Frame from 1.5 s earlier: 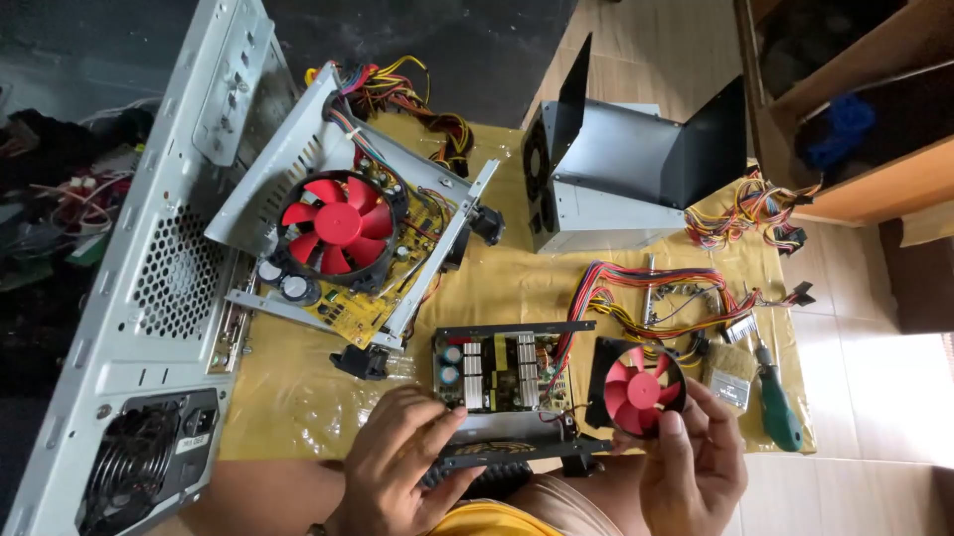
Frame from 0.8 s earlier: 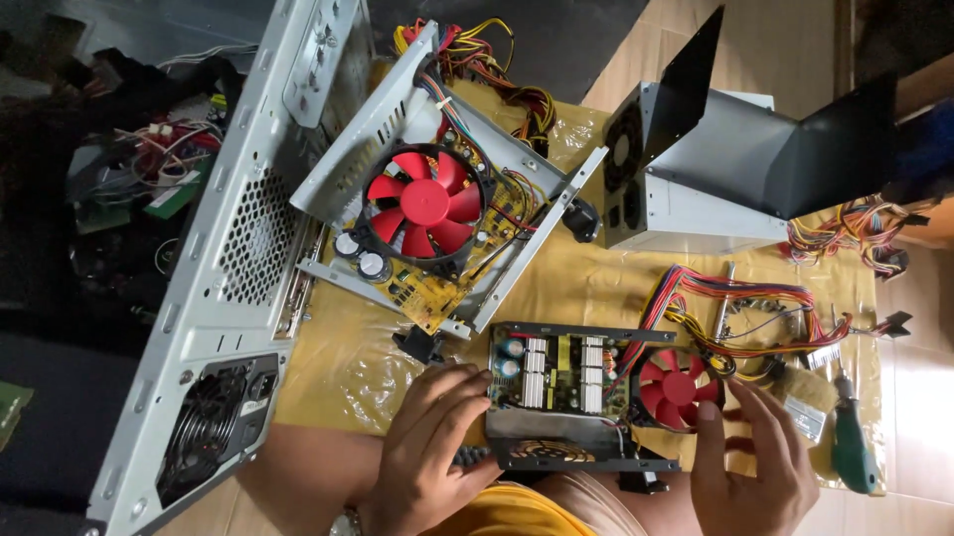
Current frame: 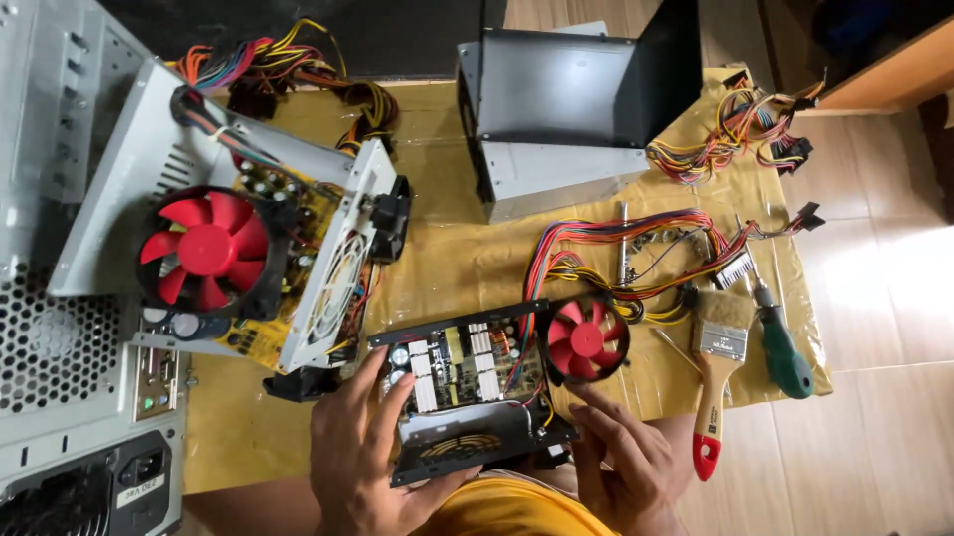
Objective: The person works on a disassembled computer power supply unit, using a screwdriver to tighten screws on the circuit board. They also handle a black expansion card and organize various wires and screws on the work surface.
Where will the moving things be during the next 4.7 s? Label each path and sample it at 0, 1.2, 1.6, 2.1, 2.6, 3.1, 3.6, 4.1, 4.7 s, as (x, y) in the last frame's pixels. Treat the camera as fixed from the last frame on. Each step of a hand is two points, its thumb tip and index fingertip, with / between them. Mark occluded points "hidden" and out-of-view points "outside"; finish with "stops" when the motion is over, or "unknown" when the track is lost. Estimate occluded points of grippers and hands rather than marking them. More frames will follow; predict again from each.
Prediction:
open black power supply with circuit board: (465, 390) (468, 384) (465, 384) (456, 378) (456, 391) (462, 392) (454, 391) (431, 395) (427, 394)
left hand: (476, 469)/(406, 378) (462, 437)/(449, 390) (456, 442)/(443, 391) (454, 438)/(433, 392) (447, 447)/(429, 402) (448, 473)/(399, 392) (450, 456)/(367, 382) (430, 455)/(338, 397) (434, 464)/(331, 400)
right hand: (582, 429)/(574, 411) (576, 425)/(557, 389) (570, 422)/(555, 394) (561, 421)/(546, 387) (555, 436)/(543, 401) (561, 441)/(557, 410) (557, 432)/(530, 387) (469, 429)/(466, 377) (473, 428)/(463, 381)

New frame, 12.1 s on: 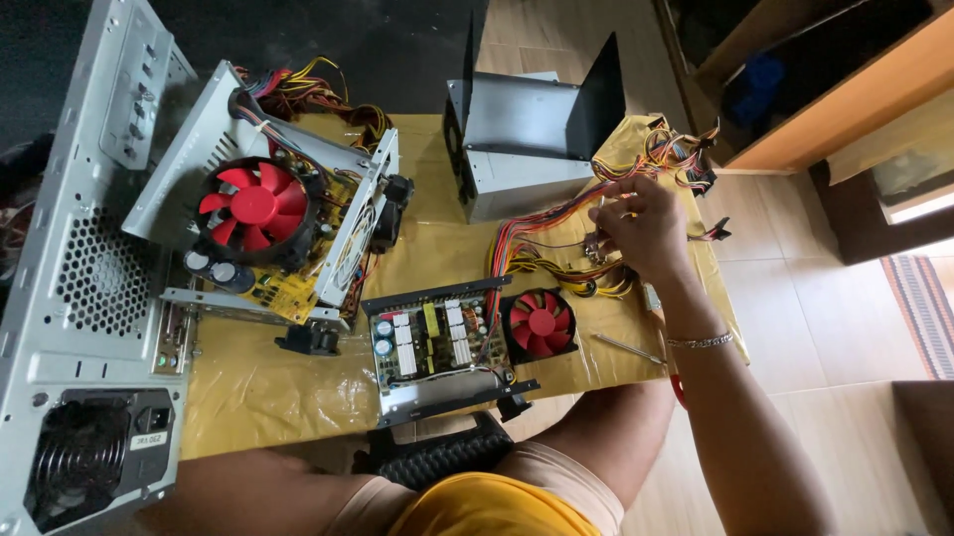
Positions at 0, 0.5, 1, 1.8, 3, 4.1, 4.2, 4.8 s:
bundle of red, orange and yellow power supply wires: (563, 213) (565, 222) (568, 217) (601, 264) (569, 212) (560, 215) (559, 220) (565, 213)
slim silver screwdriver shaft: hidden hidden hidden hidden (573, 244) (376, 396) stops
right hand: (595, 211)/(605, 196) (606, 207)/(612, 191) (604, 222)/(609, 207) (607, 235)/(609, 203) (597, 239)/(601, 223) (598, 259)/(601, 253) (597, 252)/(602, 238) (613, 196)/(606, 188)

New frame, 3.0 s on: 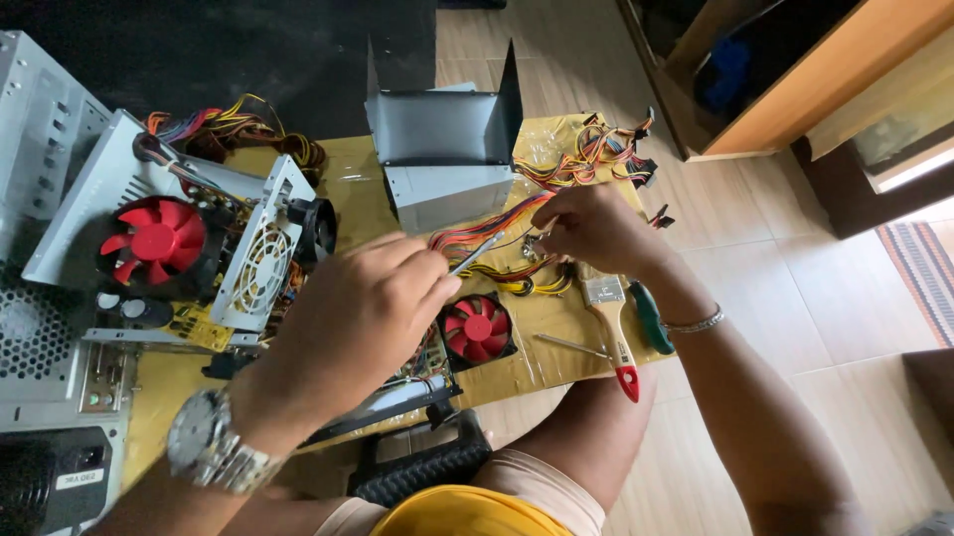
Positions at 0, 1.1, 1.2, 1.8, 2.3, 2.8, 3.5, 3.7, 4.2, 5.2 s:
slim silver screwdriver shaft: (474, 256) (326, 420) (324, 422) (321, 422) (323, 433) (327, 433) (341, 446) (351, 445) (358, 447) (354, 411)
left hand: (455, 283)/(431, 300) (314, 453)/(309, 438) (317, 460)/(304, 438) (316, 460)/(315, 444) (319, 464)/(309, 453) (324, 467)/(315, 456) (335, 478)/(331, 474) (342, 477)/(339, 469) (348, 476)/(351, 480) (336, 456)/(360, 456)
right hand: (535, 245)/(537, 230) (539, 265)/(541, 259) (533, 258)/(538, 244) (541, 202)/(533, 195) (537, 168)/(524, 162) (517, 196)/(516, 194) (549, 306)/(549, 294) (544, 279)/(541, 274) (512, 288)/(512, 283) (526, 351)/(531, 325)

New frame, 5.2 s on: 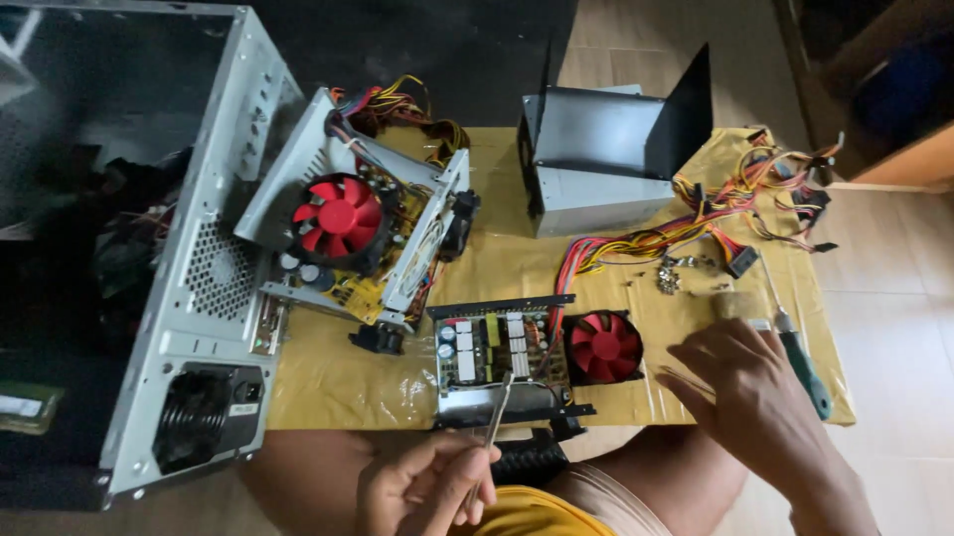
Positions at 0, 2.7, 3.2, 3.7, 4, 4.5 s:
slim silver screwdriver shaft: (498, 412) (476, 404) (471, 406) (548, 430) hidden hidden
black screwdriver kit pouch with clear plastic flap: hidden hidden hidden (696, 385) (554, 394) (584, 399)
left hand: (480, 454)/(499, 458) (488, 429)/(496, 395) (486, 416)/(493, 410) (597, 481)/(575, 420) (533, 433)/(529, 394) (541, 442)/(536, 387)
right hand: (660, 382)/(668, 354) (730, 361)/(740, 347) unknown

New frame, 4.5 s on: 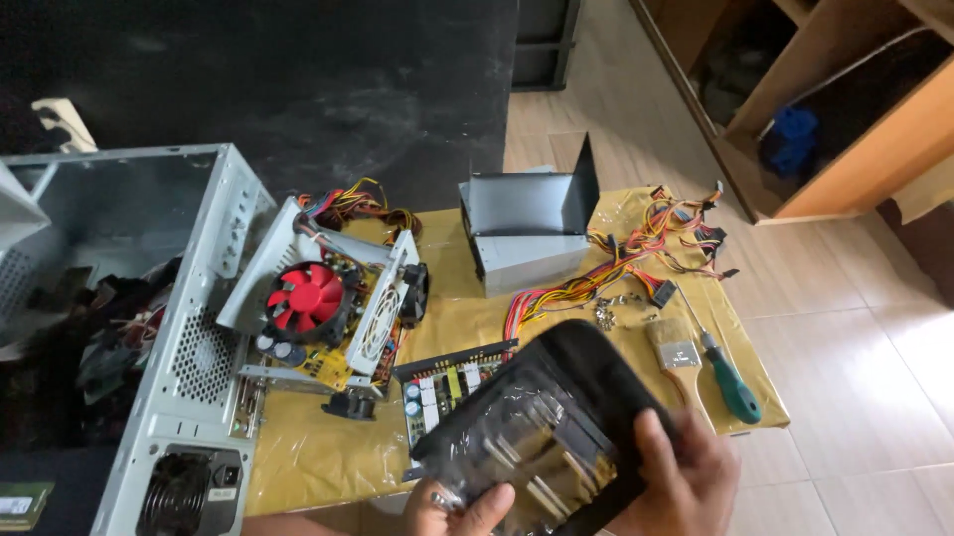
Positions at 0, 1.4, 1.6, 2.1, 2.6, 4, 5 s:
slim silver screwdriver shaft: hidden (692, 415) (684, 445) (536, 465) (549, 414) hidden hidden
black screwdriver kit pouch with clear plastic flap: (540, 439) (514, 432) (512, 437) (522, 471) (544, 493) (512, 453) (563, 430)
left hand: (507, 486)/(499, 436) (466, 464)/(461, 454) (465, 468)/(447, 487) (476, 510)/(444, 487) (496, 515)/(505, 484) (466, 481)/(460, 490) (548, 483)/(547, 439)
right hand: (642, 418)/(647, 457) (653, 434)/(648, 373) (702, 458)/(653, 426) (583, 449)/(558, 441) (538, 435)/(529, 444) (567, 402)/(564, 379) (632, 424)/(622, 381)

